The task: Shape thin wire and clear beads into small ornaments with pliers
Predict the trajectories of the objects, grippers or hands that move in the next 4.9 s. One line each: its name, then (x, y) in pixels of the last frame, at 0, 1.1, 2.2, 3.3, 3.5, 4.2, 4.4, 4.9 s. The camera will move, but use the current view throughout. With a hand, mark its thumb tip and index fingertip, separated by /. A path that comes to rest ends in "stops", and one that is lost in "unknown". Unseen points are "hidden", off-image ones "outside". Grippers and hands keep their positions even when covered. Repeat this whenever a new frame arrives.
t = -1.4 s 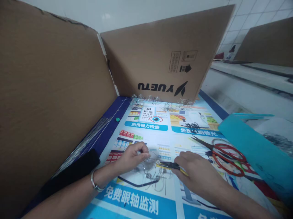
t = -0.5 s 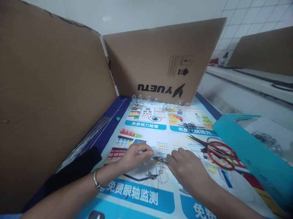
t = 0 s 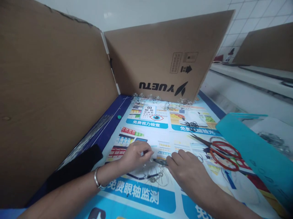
left hand: (151, 151)/(150, 156) (151, 148)/(152, 155) (154, 155)/(154, 159) (154, 157)/(154, 162) (153, 158)/(154, 163) (153, 161)/(156, 167) (153, 161)/(156, 167) (152, 154)/(152, 156)
right hand: (171, 163)/(171, 166) (169, 163)/(169, 163) (170, 165)/(170, 163) (169, 167)/(170, 167) (169, 167)/(170, 167) (169, 170)/(171, 171) (168, 170)/(171, 172) (168, 166)/(167, 166)

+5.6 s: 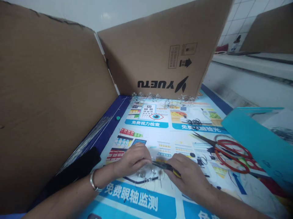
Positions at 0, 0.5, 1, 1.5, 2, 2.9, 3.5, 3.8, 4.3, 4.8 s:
yellow-handled needle-nose pliers: (168, 167) (168, 167) (168, 167) (168, 167) (171, 156) (183, 171) (181, 174) stops
wire and clear bead ornament: (147, 170) (147, 170) (147, 170) (147, 170) (148, 160) (146, 161) stops
left hand: (151, 162)/(150, 164) (152, 162)/(151, 165) (152, 162)/(151, 165) (152, 162)/(151, 165) (149, 149)/(153, 147) (148, 150)/(151, 149) (161, 198)/(163, 198) outside/(167, 211) (166, 200)/(165, 202) (169, 202)/(165, 201)
right hand: (167, 170)/(168, 169) (168, 169)/(167, 169) (167, 170)/(167, 169) (167, 169)/(168, 169) (169, 157)/(172, 160) (186, 173)/(187, 173) (191, 175)/(187, 180) (190, 175)/(188, 179) (190, 175)/(188, 178) (187, 174)/(189, 175)

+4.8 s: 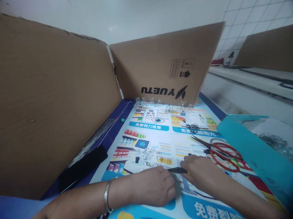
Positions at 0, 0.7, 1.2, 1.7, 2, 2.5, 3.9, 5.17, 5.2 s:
yellow-handled needle-nose pliers: (182, 170) (184, 170) (182, 158) (174, 166) (171, 183) (173, 177) (171, 175) (173, 183) (173, 183)
short bent piece of thin wire: hidden hidden (166, 179) (157, 184) (160, 189) (159, 178) (156, 172) (156, 178) (156, 178)
left hand: (170, 192)/(166, 191) (171, 190)/(167, 189) (167, 173)/(166, 180) (164, 173)/(157, 172) (168, 180)/(161, 180) (158, 167)/(161, 181) (153, 158)/(154, 170) (156, 170)/(158, 177) (156, 170)/(158, 177)
right hand: (185, 170)/(187, 172) (187, 171)/(189, 170) (181, 162)/(182, 160) (169, 169)/(176, 178) (165, 188)/(169, 194) (165, 181)/(170, 189) (176, 173)/(171, 169) (172, 189)/(174, 192) (172, 188)/(173, 191)

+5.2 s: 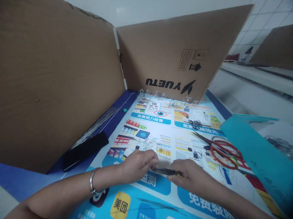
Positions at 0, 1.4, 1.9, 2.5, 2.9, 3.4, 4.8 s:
yellow-handled needle-nose pliers: (170, 172) (164, 169) (164, 168) (163, 169) (163, 168) (164, 170) (171, 169)
short bent piece of thin wire: (154, 167) (152, 160) (148, 161) (151, 162) (150, 163) (154, 160) (157, 164)
left hand: (156, 159)/(157, 165) (156, 151)/(155, 161) (156, 148)/(155, 161) (155, 151)/(156, 162) (156, 151)/(156, 163) (156, 151)/(156, 161) (152, 165)/(152, 168)
right hand: (169, 177)/(170, 179) (172, 169)/(166, 163) (172, 170)/(166, 164) (172, 172)/(164, 164) (171, 172)/(164, 164) (170, 169)/(166, 168) (172, 174)/(173, 173)

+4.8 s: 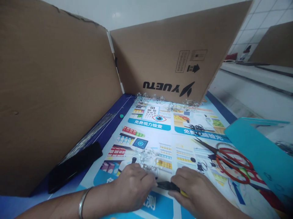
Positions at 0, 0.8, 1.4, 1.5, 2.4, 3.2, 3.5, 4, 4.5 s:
yellow-handled needle-nose pliers: (173, 187) (170, 160) (171, 159) (171, 160) (171, 162) (171, 162) (171, 160) (172, 159) (167, 165)
wire and clear bead ornament: (147, 159) (147, 161) (150, 164) (150, 165) (150, 166) (150, 167) (149, 166) (148, 164) (146, 165)
left hand: (150, 184)/(150, 188) (150, 156)/(154, 149) (149, 158)/(153, 158) (148, 158)/(153, 158) (147, 159)/(152, 158) (149, 159)/(152, 159) (149, 156)/(153, 152) (156, 154)/(158, 156) (152, 150)/(152, 154)
right hand: (174, 193)/(175, 192) (170, 161)/(172, 162) (174, 160)/(173, 158) (174, 160)/(172, 158) (173, 163)/(172, 162) (173, 163)/(173, 163) (172, 163)/(172, 162) (172, 161)/(173, 161) (170, 165)/(171, 168)

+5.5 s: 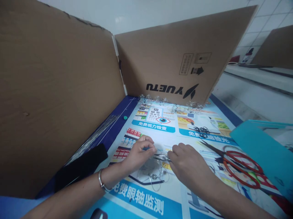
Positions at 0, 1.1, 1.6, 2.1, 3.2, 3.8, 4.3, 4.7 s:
wire and clear bead ornament: (152, 166) (154, 167) (155, 168) (155, 168) (155, 169) (155, 169) (153, 173) (152, 173)
left hand: (158, 148)/(155, 154) (160, 153)/(158, 158) (162, 155)/(159, 159) (162, 157)/(160, 159) (163, 160)/(161, 163) (163, 157)/(160, 161) (159, 152)/(156, 159) (157, 150)/(155, 157)
right hand: (172, 158)/(173, 161) (173, 160)/(173, 163) (173, 159)/(173, 163) (173, 162)/(173, 165) (173, 163)/(174, 166) (175, 163)/(174, 167) (173, 165)/(172, 168) (173, 164)/(169, 166)

